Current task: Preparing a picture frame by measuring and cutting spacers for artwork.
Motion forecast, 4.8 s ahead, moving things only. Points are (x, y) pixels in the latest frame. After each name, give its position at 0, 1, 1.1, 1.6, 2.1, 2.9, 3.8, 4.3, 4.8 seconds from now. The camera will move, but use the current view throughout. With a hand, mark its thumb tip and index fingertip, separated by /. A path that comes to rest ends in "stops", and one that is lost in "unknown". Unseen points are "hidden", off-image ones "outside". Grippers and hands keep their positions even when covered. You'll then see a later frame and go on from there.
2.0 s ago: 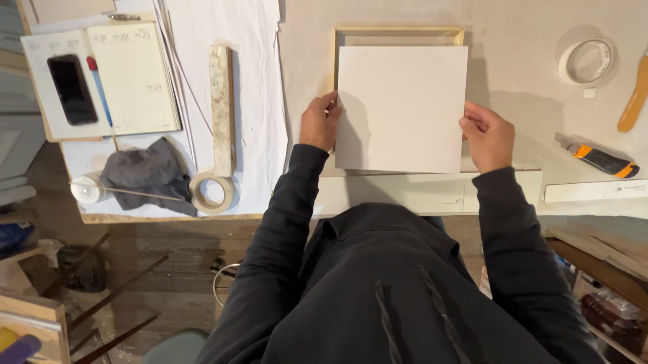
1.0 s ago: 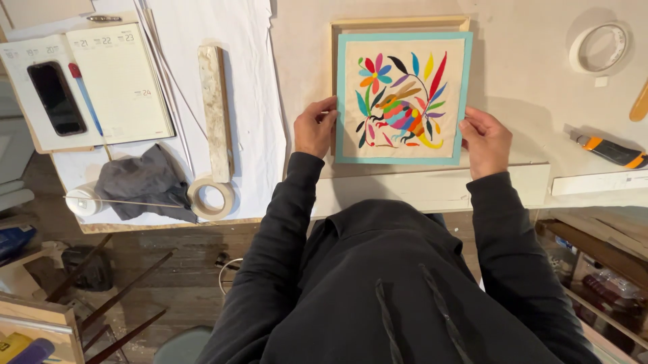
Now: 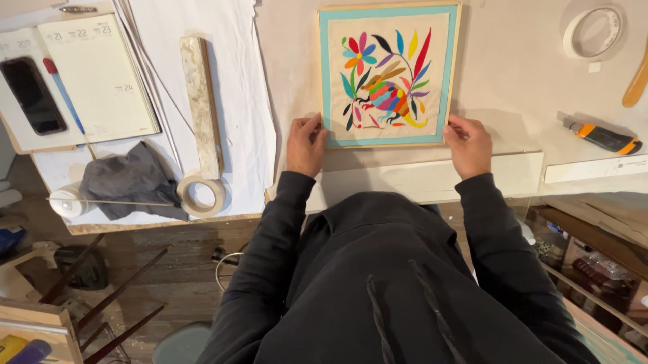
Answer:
colorful embroidered artwork on turquoise mat: (388, 77) (390, 83) (390, 87) (395, 86) (394, 83) (397, 91) (397, 90) (395, 90) (412, 86)
square light wooden frame: (388, 76) (390, 86) (390, 88) (396, 87) (395, 81) (400, 83) (399, 85) (397, 85) (397, 78)
left hand: (323, 131)/(320, 116) (332, 143)/(325, 128) (332, 143)/(325, 129) (335, 152)/(336, 140) (335, 150)/(338, 135) (330, 148)/(334, 137) (331, 148)/(328, 133) (330, 134)/(330, 136) (328, 136)/(329, 135)
right hand: (447, 129)/(449, 116) (451, 138)/(456, 118) (452, 140)/(454, 120) (470, 137)/(459, 123) (456, 139)/(471, 106) (469, 146)/(455, 137) (463, 114)/(456, 109) (459, 109)/(453, 113) (483, 114)/(478, 109)

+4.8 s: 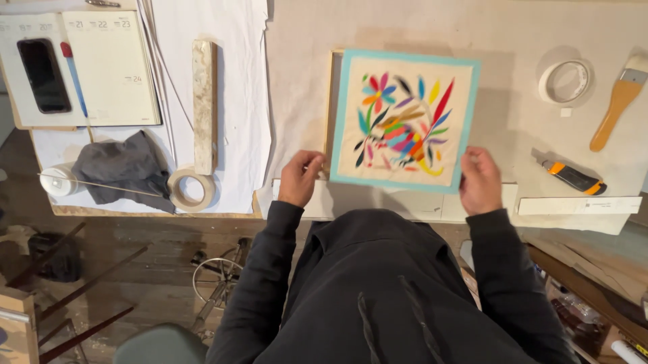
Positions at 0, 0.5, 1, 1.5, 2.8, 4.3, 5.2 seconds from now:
colorful embroidered artwork on turquoise mat: (403, 121) (416, 25) (416, 25) (416, 25) (416, 25) (416, 25) hidden
square light wooden frame: (390, 113) (392, 113) (380, 120) (376, 121) (400, 104) stops
long thin white spacer strip: (169, 75) (169, 75) (169, 75) (169, 75) (168, 72) (361, 171) (445, 191)
left hand: (320, 160)/(321, 158) (315, 156)/(313, 149) (317, 166)/(312, 151) (191, 152)/(181, 150) (180, 103)/(167, 110) (305, 138)/(313, 129) (359, 170)/(367, 164)
right hand: (466, 155)/(462, 150) (495, 30)/(489, 32) (421, 168)/(431, 145) (418, 170)/(429, 149) (398, 178)/(401, 172) (419, 213)/(421, 209) (463, 204)/(463, 195)

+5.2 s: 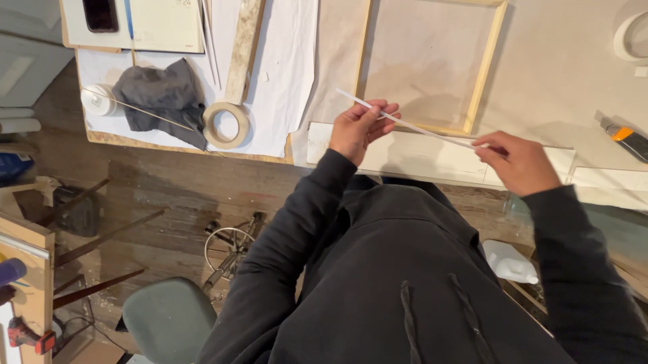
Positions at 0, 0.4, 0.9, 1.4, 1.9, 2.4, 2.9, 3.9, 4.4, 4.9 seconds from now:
long thin white spacer strip: (461, 143) (495, 129) (506, 119) (502, 123) (502, 128) (500, 129) (502, 131) (511, 136) (517, 137) (524, 140)
orange and black utility knife: (630, 141) (630, 141) (630, 141) (630, 141) (630, 141) (630, 141) (630, 141) (630, 141) (630, 141) (647, 148)
left hand: (373, 106)/(383, 104) (321, 96)/(329, 90) (354, 121)/(349, 103) (363, 121)/(365, 106) (364, 121)/(365, 105) (364, 121)/(367, 112) (364, 119)/(363, 115) (368, 123)/(367, 117) (460, 136)/(469, 128) (459, 138)/(470, 132)
right hand: (478, 152)/(479, 146) (505, 133)/(508, 129) (487, 121)/(489, 116) (482, 126)/(484, 120) (482, 128)/(484, 123) (479, 130)/(482, 125) (482, 130)/(485, 127) (477, 132)/(482, 135) (479, 130)/(485, 132) (638, 158)/outside

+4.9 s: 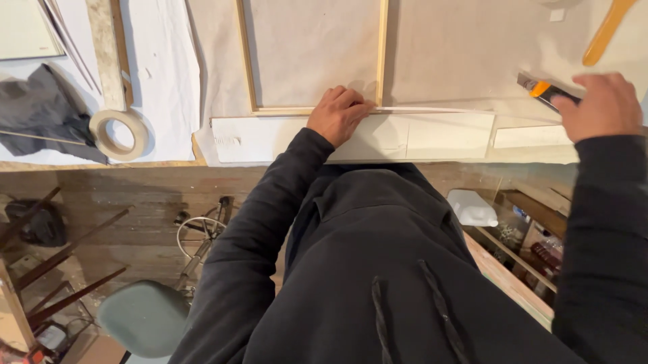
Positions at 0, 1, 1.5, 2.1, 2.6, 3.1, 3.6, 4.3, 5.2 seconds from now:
long thin white spacer strip: (425, 108) (422, 117) (415, 120) (412, 119) (410, 117) (421, 117) (481, 122) (542, 128) (510, 134)
short white spacer strip piece: hidden hidden hidden hidden hidden hidden (292, 121) (395, 84) (358, 102)
orange and black utility knife: (555, 96) (391, 140) (377, 152) (374, 150) (373, 147) (375, 149) (434, 79) (432, 80) (444, 76)
left hand: (364, 114)/(372, 106) (365, 119)/(366, 114) (364, 121)/(366, 116) (362, 121)/(365, 114) (359, 120)/(362, 113) (359, 120)/(360, 114) (358, 123)/(361, 115) (389, 91)/(396, 90) (354, 107)/(361, 101)
right hand: (558, 102)/(578, 90) (384, 163)/(401, 153) (369, 174)/(387, 167) (367, 174)/(385, 166) (369, 171)/(387, 161) (371, 169)/(390, 160) (410, 111)/(423, 89) (419, 91)/(417, 82) (438, 86)/(452, 67)

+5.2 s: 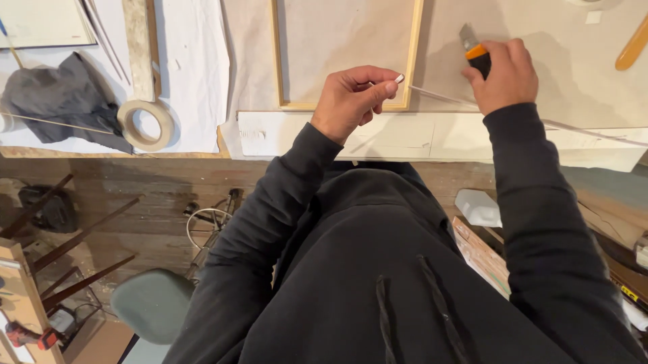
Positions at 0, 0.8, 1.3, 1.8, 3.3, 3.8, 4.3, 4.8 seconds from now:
short white spacer strip piece: (397, 80) (379, 83) (382, 86) (384, 93) (324, 55) (402, 110) (372, 106) (362, 101)
orange and black utility knife: (479, 61) (413, 90) (411, 94) (441, 110) hidden (472, 171) (461, 132) (449, 114)
left hand: (393, 85)/(399, 80) (390, 86)/(391, 83) (392, 89)/(390, 89) (391, 103)/(394, 86) outside (407, 109)/(410, 103) (390, 110)/(390, 108) (364, 103)/(366, 99)
right hand: (472, 71)/(490, 50) (410, 89)/(414, 96) (405, 94)/(416, 101) (418, 107)/(423, 109) (495, 306)/(494, 317) (452, 156)/(453, 151) (437, 115)/(439, 120) (425, 100)/(426, 101)

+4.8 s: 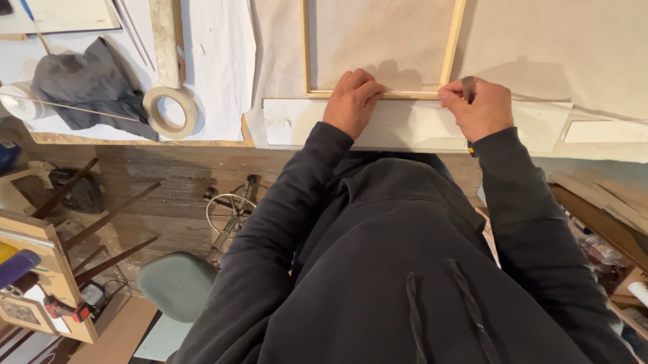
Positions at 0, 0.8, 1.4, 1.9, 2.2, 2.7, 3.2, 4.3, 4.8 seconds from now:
short white spacer strip piece: (379, 93) (372, 90) (393, 87) (393, 87) (393, 87) (393, 87) (377, 94) (373, 90) (373, 90)
orange and black utility knife: (470, 106) (525, 186) (498, 175) (499, 157) (543, 155) (483, 94) (439, 92) (445, 94) (447, 95)
left hand: (380, 95)/(382, 91) (384, 101)/(390, 92) (447, 132)/(452, 109) (483, 142)/(484, 133) (307, 190)/(306, 187) (280, 253)/(269, 246) (318, 98)/(311, 87) (318, 208)/(310, 208) (299, 128)/(288, 139)
right hand: (444, 91)/(445, 92) (516, 144)/(513, 146) (557, 130)/(540, 147) (539, 116)/(509, 124) (598, 100)/(561, 109) (466, 97)/(471, 88) (430, 99)/(435, 92) (443, 92)/(439, 92) (443, 94)/(441, 93)

